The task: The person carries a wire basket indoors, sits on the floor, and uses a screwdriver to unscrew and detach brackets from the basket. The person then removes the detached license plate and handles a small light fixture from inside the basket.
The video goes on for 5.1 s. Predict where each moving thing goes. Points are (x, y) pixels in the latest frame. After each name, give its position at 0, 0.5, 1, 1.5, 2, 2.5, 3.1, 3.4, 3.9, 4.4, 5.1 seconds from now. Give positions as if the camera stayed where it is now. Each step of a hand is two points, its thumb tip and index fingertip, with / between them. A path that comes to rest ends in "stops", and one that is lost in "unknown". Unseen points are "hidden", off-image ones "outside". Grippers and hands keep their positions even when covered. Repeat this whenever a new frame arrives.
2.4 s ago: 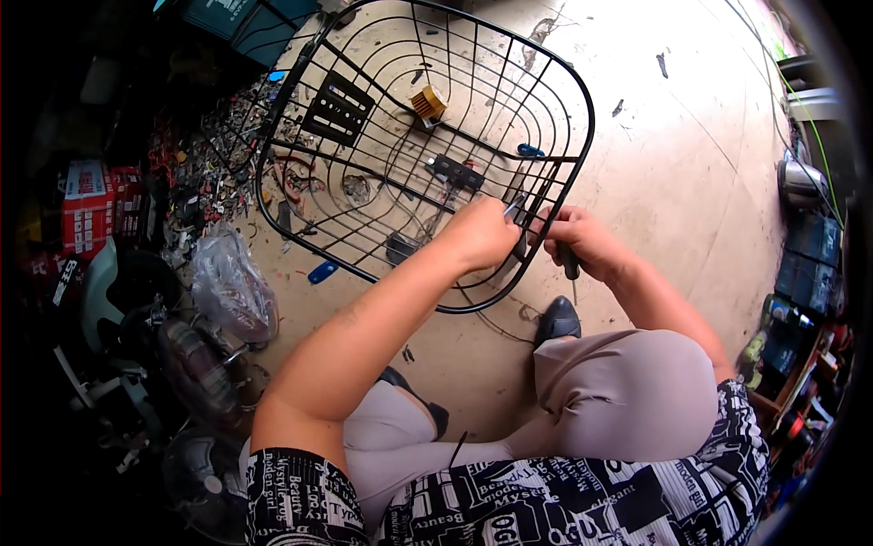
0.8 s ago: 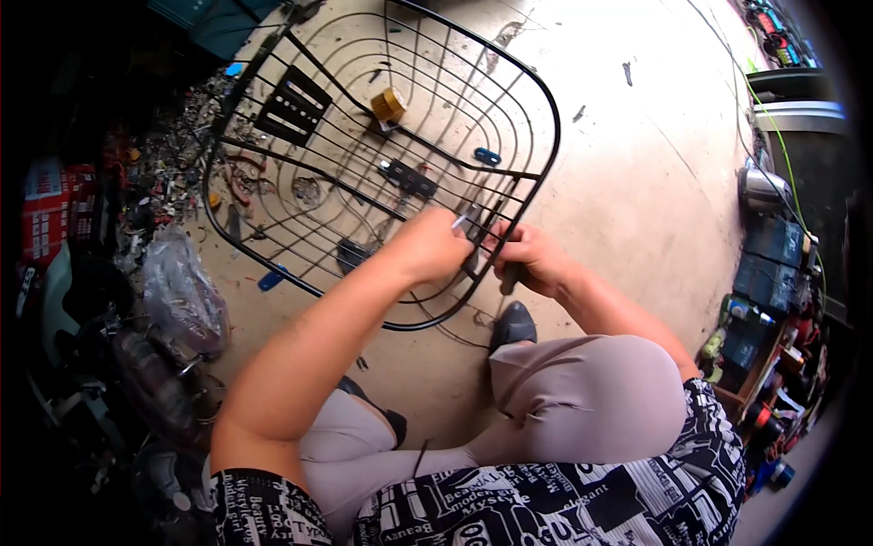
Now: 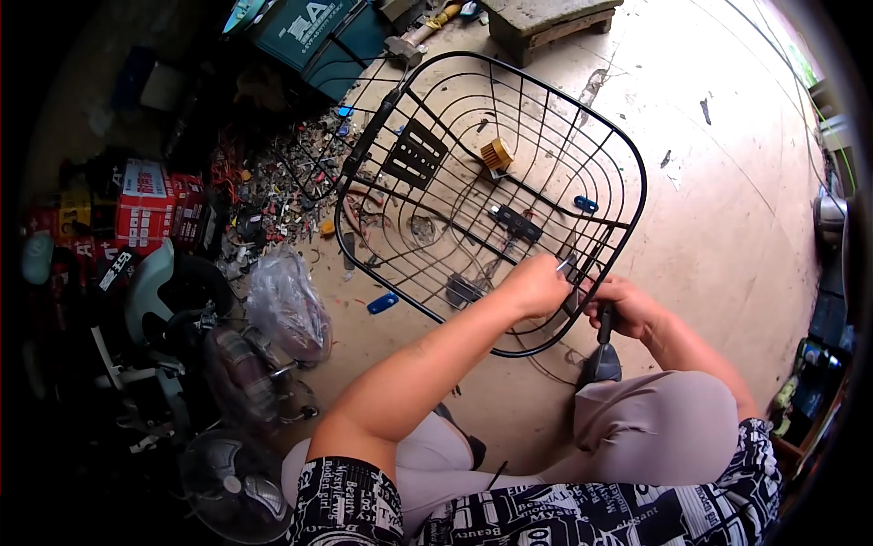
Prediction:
black wire basket: (488, 202) (488, 202) (488, 202) (488, 202) (488, 202) (488, 202) (488, 202) (488, 202) (488, 202) (488, 202) (506, 196)
white license plate: (573, 293) (571, 294) (569, 291) (567, 289) (564, 286) (577, 283) (513, 382) (426, 332) (404, 335) stops
dark-handled screwdriver: (604, 328) (599, 328) (597, 331) (596, 320) hidden hidden (618, 361) (503, 355) hidden hidden (430, 377)
small metal wrench: (562, 266) (561, 266) (559, 268) (557, 268) (542, 249) (504, 259) (429, 363) (396, 343) (380, 316) (379, 325) (378, 339)
left hand: (566, 285)/(554, 291) (566, 284)/(552, 292) (567, 284)/(551, 294) (563, 285)/(550, 296) (548, 264)/(539, 277) (503, 252)/(507, 273) (434, 374)/(435, 385) (394, 322)/(406, 327) (391, 321)/(395, 314) (370, 301)/(364, 294) (383, 197)/(370, 170)
right hand: (586, 286)/(586, 292) (585, 286)/(583, 292) (583, 288)/(579, 297) (575, 291)/(575, 291) (577, 297)/(579, 282) (593, 302)/(597, 307) (539, 411)/(556, 399) (431, 367)/(448, 360) (395, 341)/(422, 333) (373, 363)/(378, 351) (425, 134)/(425, 84)

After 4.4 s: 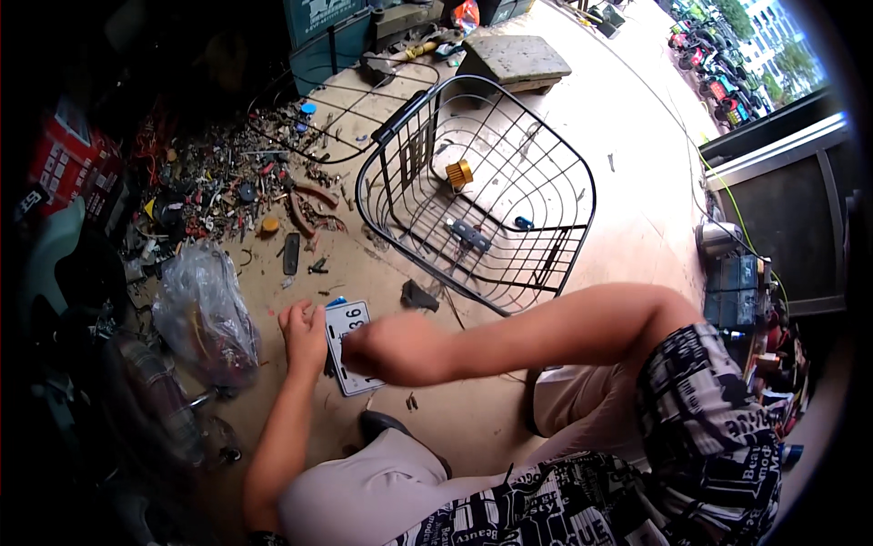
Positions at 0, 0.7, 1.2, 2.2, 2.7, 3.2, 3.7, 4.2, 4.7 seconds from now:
black wire basket: (477, 194) (484, 203) (485, 194) (477, 194) (475, 196) (491, 197) (498, 195) (500, 199) (486, 200)
gold light fixture with wire: (458, 173) (458, 173) (458, 173) (458, 173) (458, 173) (458, 173) (458, 173) (452, 167) (473, 196)
left hand: (318, 309)/(306, 303) (380, 185)/(362, 159) (371, 198)/(363, 170) (377, 181)/(369, 168) (303, 141)/(303, 129) (360, 141)/(361, 110) (401, 188)/(440, 171) (394, 157)/(411, 123) (386, 149)/(398, 112)
right hand: (358, 365)/(359, 353) (432, 136)/(442, 94) (416, 157)/(423, 116) (462, 99)/(468, 111) (590, 199)/(587, 206) (559, 234)/(551, 249) (572, 227)/(579, 260) (463, 180)/(450, 160) (487, 222)/(464, 187)

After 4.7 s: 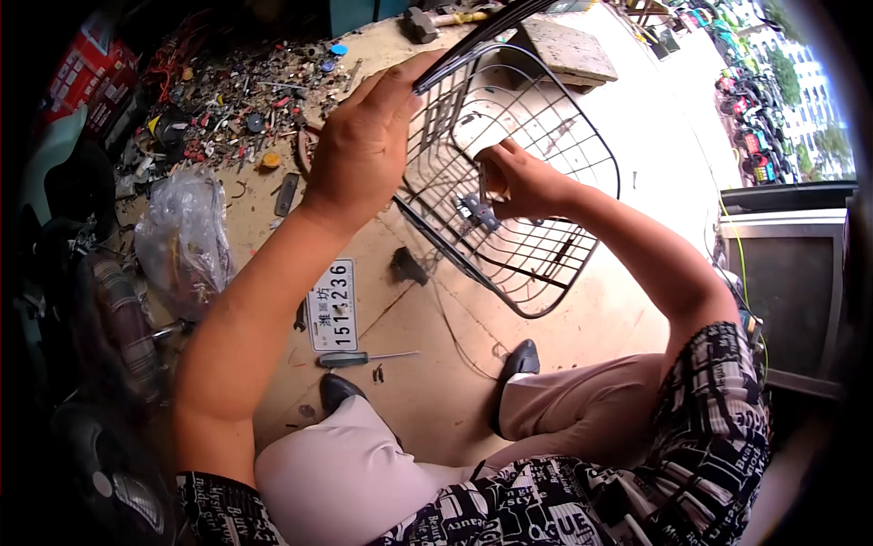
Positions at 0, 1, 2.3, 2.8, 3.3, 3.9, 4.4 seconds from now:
gold light fixture with wire: (491, 175) hidden (220, 202) (242, 204) (265, 188) (65, 357) hidden
left hand: (411, 98)/(434, 60) (424, 174)/(473, 154) (186, 209)/(204, 153) (249, 244)/(230, 132) (300, 228)/(251, 128) (41, 353)/(52, 331) (87, 311)/(63, 332)

